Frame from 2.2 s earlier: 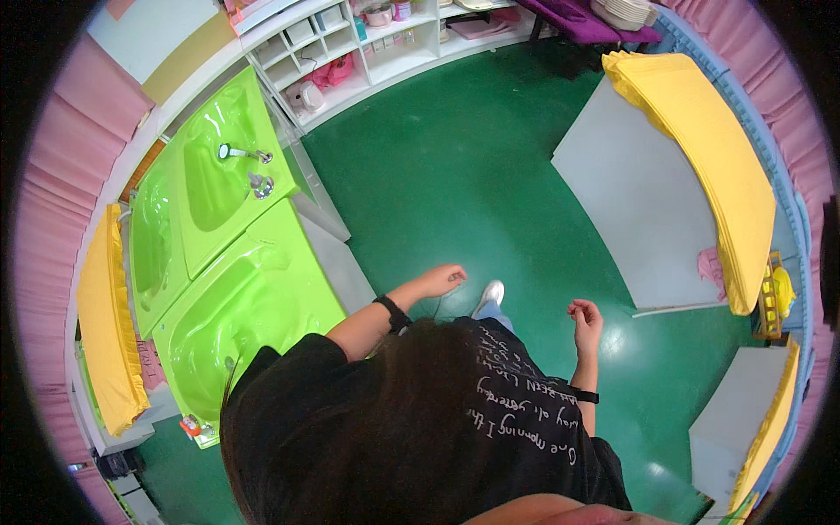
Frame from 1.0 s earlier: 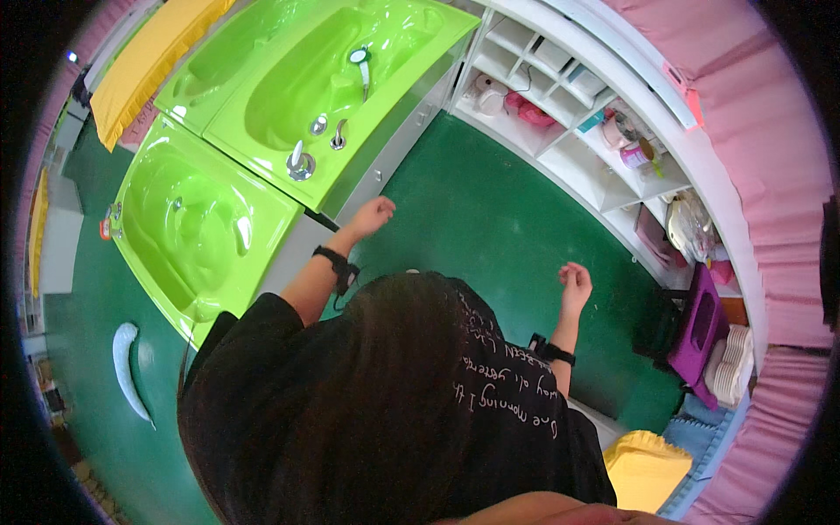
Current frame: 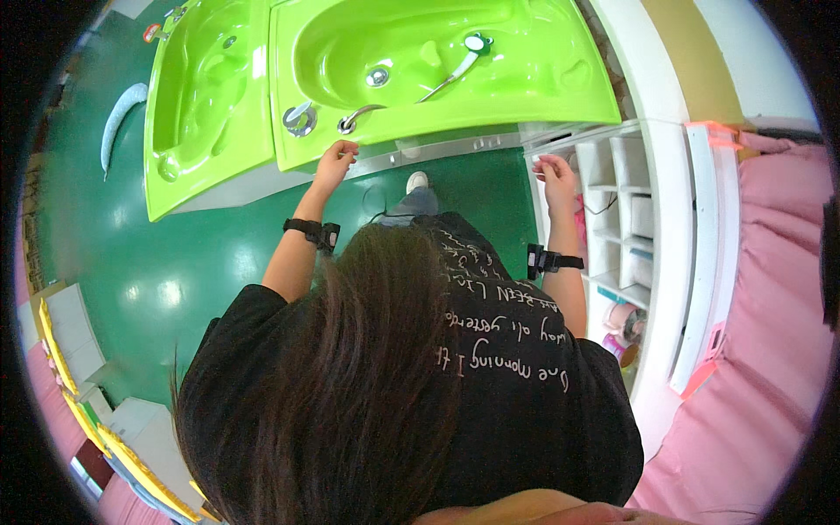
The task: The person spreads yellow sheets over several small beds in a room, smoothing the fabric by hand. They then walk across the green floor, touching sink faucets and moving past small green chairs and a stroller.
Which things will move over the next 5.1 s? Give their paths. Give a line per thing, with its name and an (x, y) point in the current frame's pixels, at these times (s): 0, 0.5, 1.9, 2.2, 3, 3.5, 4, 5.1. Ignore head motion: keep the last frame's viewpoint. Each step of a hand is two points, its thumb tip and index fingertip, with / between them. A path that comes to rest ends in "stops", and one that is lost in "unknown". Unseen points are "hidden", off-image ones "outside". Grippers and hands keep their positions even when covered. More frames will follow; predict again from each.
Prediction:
green frog shower head with hose: (475, 47) (475, 47) (475, 60) (497, 47) outside outside (310, 80) (347, 75)
left hand: (352, 153)/(357, 147) (384, 103)/(387, 100) (382, 165)/(381, 161) (363, 179)/(363, 173) (327, 239)/(326, 231) (324, 272)/(323, 265) (316, 260)/(315, 252) (279, 284)/(280, 279)
right hand: (544, 162)/(541, 158) (514, 71)/(509, 72) (468, 71)/(468, 75) (483, 50)/(479, 57) outside outside/(362, 1) (329, 96)/(337, 85) (368, 103)/(377, 106)

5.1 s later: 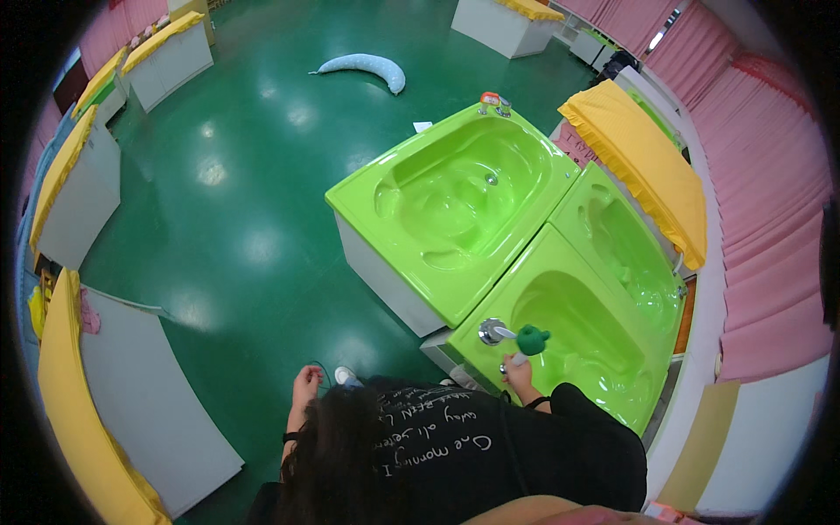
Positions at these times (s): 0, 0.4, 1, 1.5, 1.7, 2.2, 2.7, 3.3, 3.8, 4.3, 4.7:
green frog shower head with hose: (529, 343) (550, 368) hidden hidden hidden (550, 366) (550, 366) (550, 366) (550, 366) hidden hidden
left hand: (314, 371)/(317, 369) (257, 325)/(260, 322) (222, 239)/(226, 237) (227, 189)/(230, 188) (238, 153)/(242, 152) (299, 103)/(302, 104) (356, 71)/(359, 73) (413, 66)/(415, 68) (466, 68)/(467, 71) (475, 50)/(476, 53) (481, 44)/(483, 46)
right hand: (506, 356)/(507, 362) (533, 355)/(521, 359) (485, 264)/(476, 269) (456, 220)/(450, 227) (450, 214)/(445, 221) (444, 215)/(438, 222) (453, 214)/(449, 221) (476, 189)/(470, 198) (508, 161)/(504, 170) (556, 129)/(554, 136) (552, 109)/(552, 116)

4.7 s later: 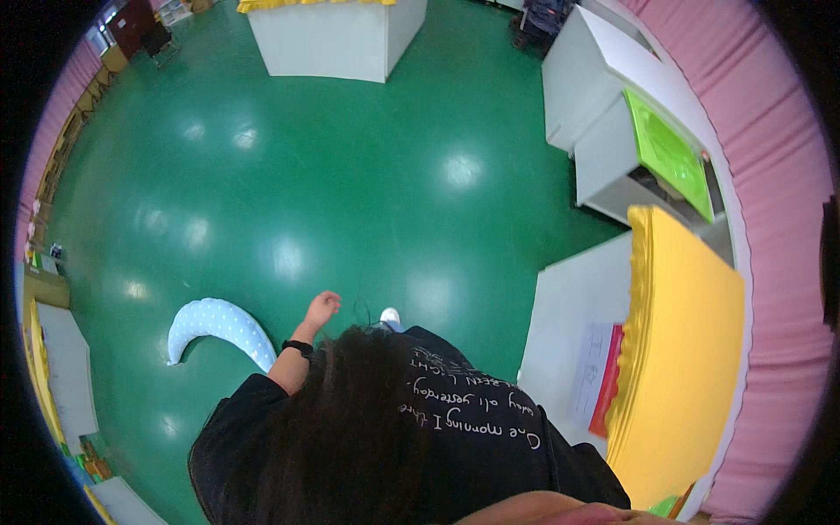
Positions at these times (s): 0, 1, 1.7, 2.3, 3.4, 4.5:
left hand: (333, 302)/(338, 299) (388, 94)/(391, 93) (448, 29)/(450, 31) (452, 11)/(454, 13) outside outside
right hand: (549, 406)/(548, 404) (487, 76)/(485, 79) (541, 67)/(539, 69) (522, 21)/(521, 23) outside outside

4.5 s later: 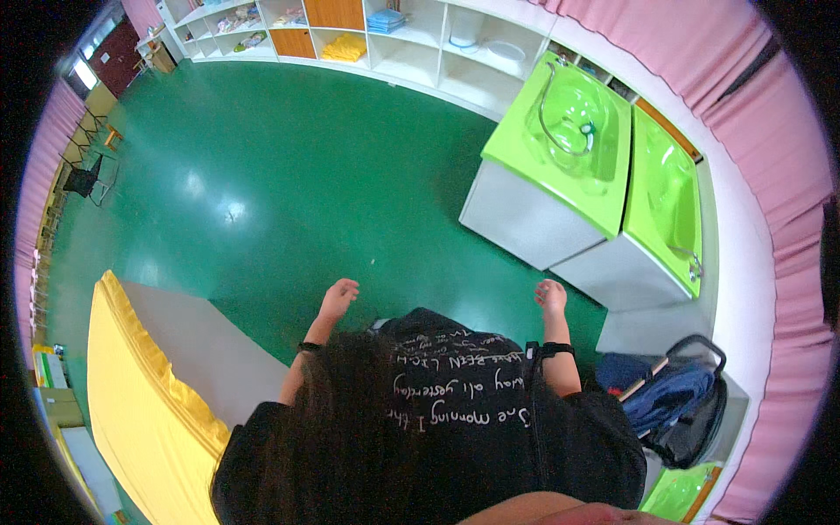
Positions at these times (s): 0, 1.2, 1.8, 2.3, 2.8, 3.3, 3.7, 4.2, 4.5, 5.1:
green frog shower head with hose: (587, 131) (587, 131) (587, 131) (587, 131) (583, 132) (580, 133) (579, 138) (601, 137) (612, 82) outside
left hand: (351, 291)/(356, 286) (382, 87)/(385, 87) (462, 56)/(465, 59) (536, 56)/(540, 59) (542, 56)/(553, 60) (542, 58)/(548, 61) (541, 59)/(544, 59) (536, 50)/(540, 50) (541, 52)/(546, 53) (541, 58)/(545, 59)
right hand: (546, 280)/(545, 280) (516, 97)/(515, 99) (573, 105)/(572, 109) (586, 126)/(584, 129) (580, 144)/(587, 153) (574, 145)/(581, 153) (578, 154)/(581, 160) (573, 139)/(573, 142) (596, 98)/(596, 99) (610, 6)/(610, 9)

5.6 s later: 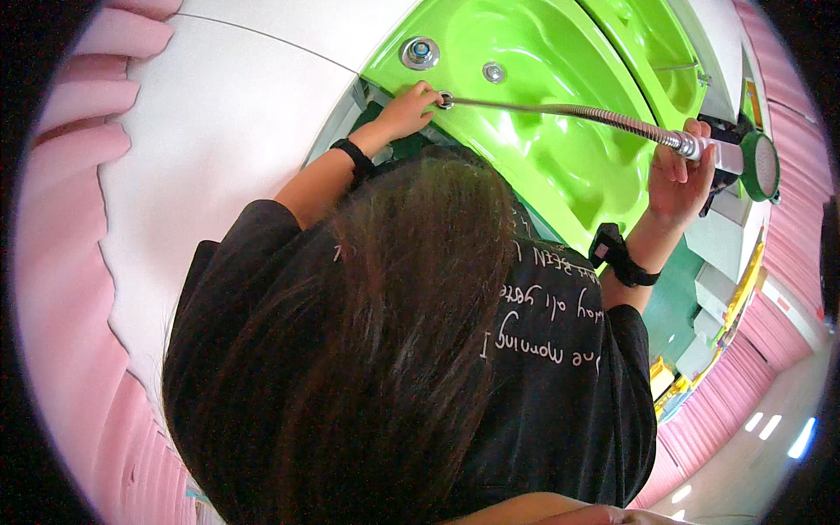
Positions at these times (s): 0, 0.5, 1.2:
green frog shower head with hose: (748, 163) (653, 70) (425, 85)
left hand: (432, 113)/(440, 102) (416, 110)/(422, 106) (406, 130)/(410, 127)
right hand: (713, 152)/(706, 135) (581, 82)/(583, 76) (437, 108)/(443, 92)

